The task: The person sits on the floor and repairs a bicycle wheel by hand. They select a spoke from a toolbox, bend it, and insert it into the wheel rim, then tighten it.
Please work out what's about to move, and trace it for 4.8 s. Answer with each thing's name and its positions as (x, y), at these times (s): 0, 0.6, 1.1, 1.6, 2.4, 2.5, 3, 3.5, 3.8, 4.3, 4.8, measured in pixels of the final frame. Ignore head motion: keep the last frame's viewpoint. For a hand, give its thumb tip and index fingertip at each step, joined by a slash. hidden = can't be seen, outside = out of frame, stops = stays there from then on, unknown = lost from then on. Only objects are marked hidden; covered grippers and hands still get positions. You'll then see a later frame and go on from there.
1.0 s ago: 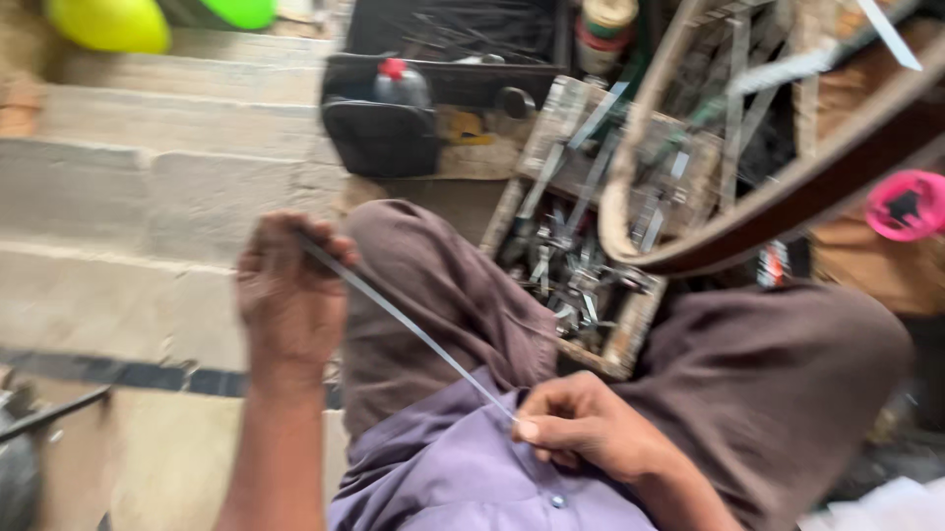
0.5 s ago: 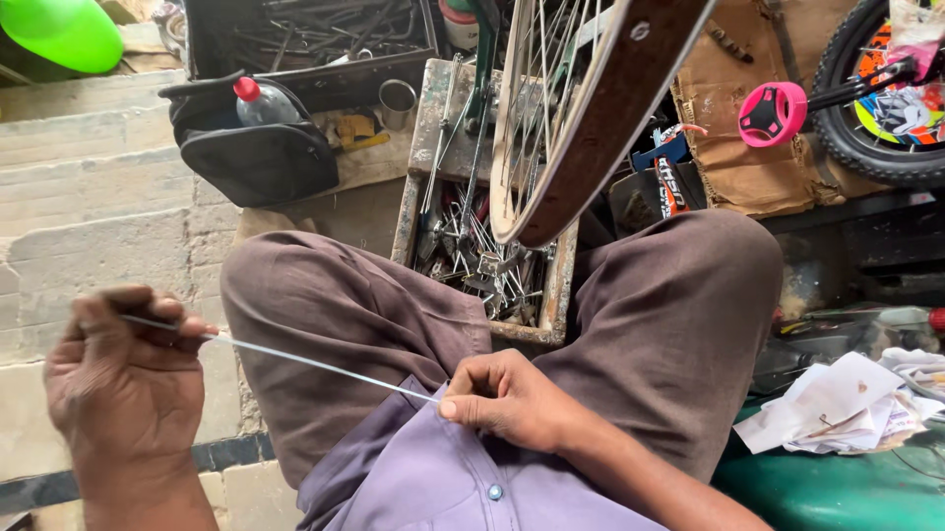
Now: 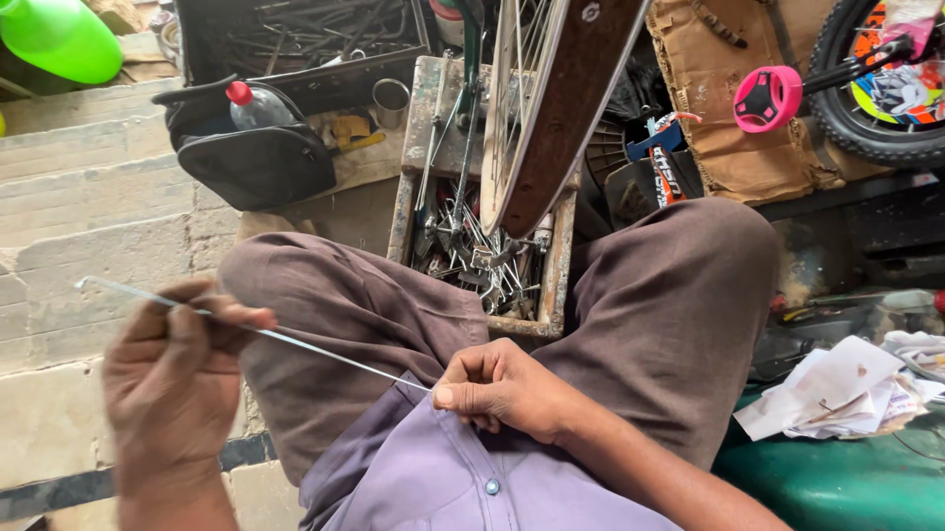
thin steel bicycle spoke: (254, 329) (317, 324) (284, 318) (277, 322) (705, 263) (728, 248) (645, 69) (588, 121) (573, 109) (566, 117) (566, 117)
thin steel bicycle spoke: hidden hidden hidden hidden hidden hidden (541, 134) (541, 134) (541, 134) (544, 133) outside
left hand: (174, 313)/(194, 291) (299, 290)/(308, 284) (348, 297)/(362, 296) (361, 321)/(364, 305) (448, 319)/(447, 307) (472, 323)/(458, 297) (465, 326)/(455, 322) (474, 318)/(455, 308) (474, 318)/(453, 308) (477, 319)/(458, 305) (449, 269)/(445, 261)
right hand: (440, 393)/(448, 405) (452, 388)/(456, 395) (455, 388)/(466, 390) (456, 392)/(462, 395) (580, 311)/(581, 307) (640, 279)/(642, 274) (613, 125)/(613, 129) (553, 174)/(555, 179) (555, 171)/(560, 173) (525, 191)/(527, 194) (797, 88)/(801, 98)

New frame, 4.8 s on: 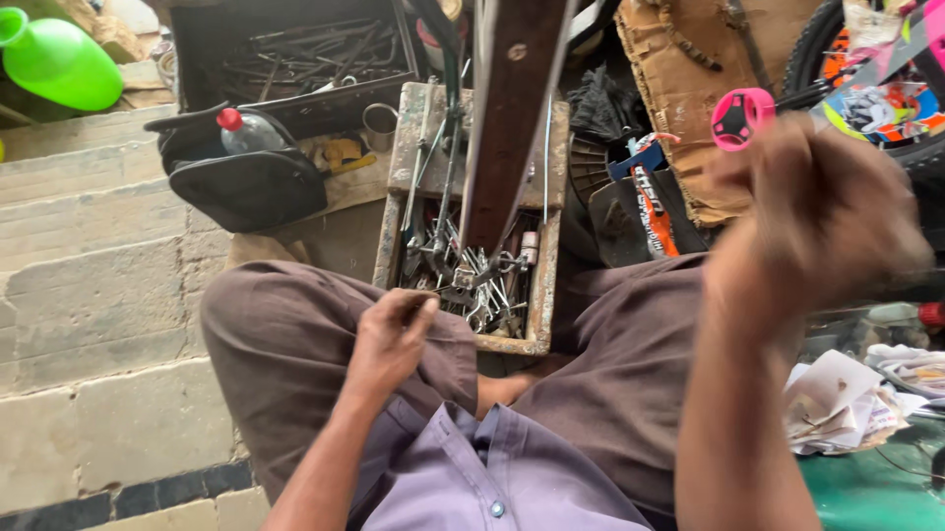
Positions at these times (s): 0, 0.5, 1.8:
thin steel bicycle spoke: (871, 66) (298, 335) (289, 337)
left hand: (439, 306)/(436, 298) (337, 340)/(347, 319) (323, 337)/(333, 321)
right hand: (745, 153)/(751, 161) (449, 387)/(449, 380) (458, 351)/(454, 336)

